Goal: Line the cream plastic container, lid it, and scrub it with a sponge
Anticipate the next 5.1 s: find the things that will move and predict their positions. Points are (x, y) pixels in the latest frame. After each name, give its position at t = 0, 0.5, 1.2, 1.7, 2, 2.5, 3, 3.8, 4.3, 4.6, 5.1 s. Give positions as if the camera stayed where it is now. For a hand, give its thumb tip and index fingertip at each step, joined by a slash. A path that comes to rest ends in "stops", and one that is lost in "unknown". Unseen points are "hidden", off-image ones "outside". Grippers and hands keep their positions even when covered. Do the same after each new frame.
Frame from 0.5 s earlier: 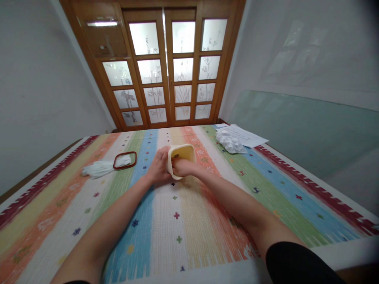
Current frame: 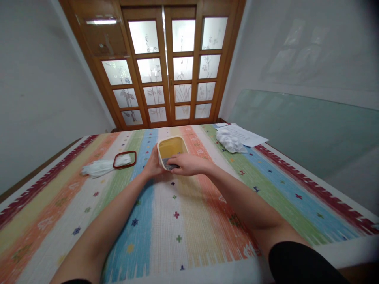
cream plastic container: (172, 154) (168, 152) (163, 149) (171, 151) (175, 158) (173, 158) (164, 148) (159, 149) (159, 149) (159, 149) (164, 152)
gray cleaning cloth: (169, 164) (180, 154) (191, 133) (184, 139) (176, 139) (165, 143) (168, 148) (201, 144) (207, 139) (207, 139) (204, 138)
right hand: (172, 170)/(171, 169) (183, 156)/(176, 155) (195, 128)/(196, 127) (183, 138)/(182, 136) (179, 141)/(178, 139) (166, 158)/(157, 154) (174, 143)/(171, 146) (203, 144)/(203, 145) (199, 150)/(199, 147) (204, 145)/(208, 141) (201, 144)/(206, 140)

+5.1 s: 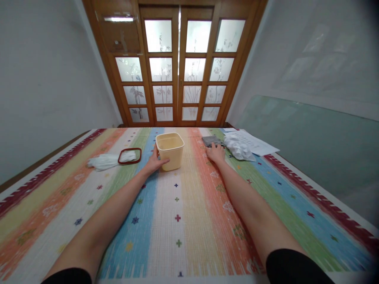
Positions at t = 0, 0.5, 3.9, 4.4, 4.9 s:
white plastic liner bag: (107, 161) (107, 161) (202, 132) (196, 151) (180, 144)
left hand: (169, 159)/(160, 140) (153, 147)/(153, 141) (170, 114)/(170, 114) (175, 145)/(184, 131) (172, 132)/(176, 133)
right hand: (208, 147)/(213, 144) (185, 155)/(185, 159) unknown

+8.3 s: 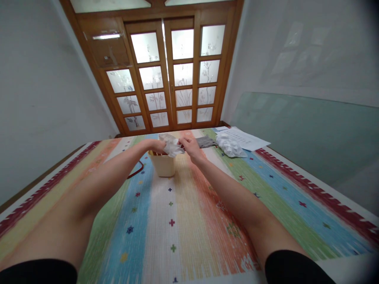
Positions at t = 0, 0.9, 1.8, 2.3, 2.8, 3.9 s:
white plastic liner bag: (171, 145) (164, 149) (166, 153) (168, 156) (164, 155) (167, 157)
left hand: (172, 149)/(171, 148) (142, 146)/(144, 144) (160, 140)/(163, 139) (154, 143)/(162, 148) (162, 154)/(156, 139) (167, 170)/(154, 144)
right hand: (180, 141)/(178, 145) (181, 142)/(186, 146) (174, 140)/(172, 140) (177, 138)/(174, 139) (167, 161)/(168, 141) (183, 146)/(174, 142)

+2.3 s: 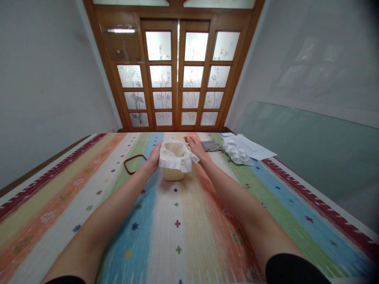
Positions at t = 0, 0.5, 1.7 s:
left hand: (164, 142)/(171, 147) (173, 154)/(167, 137) (177, 170)/(164, 142)
right hand: (187, 138)/(183, 140) (178, 161)/(179, 141) (195, 147)/(184, 142)

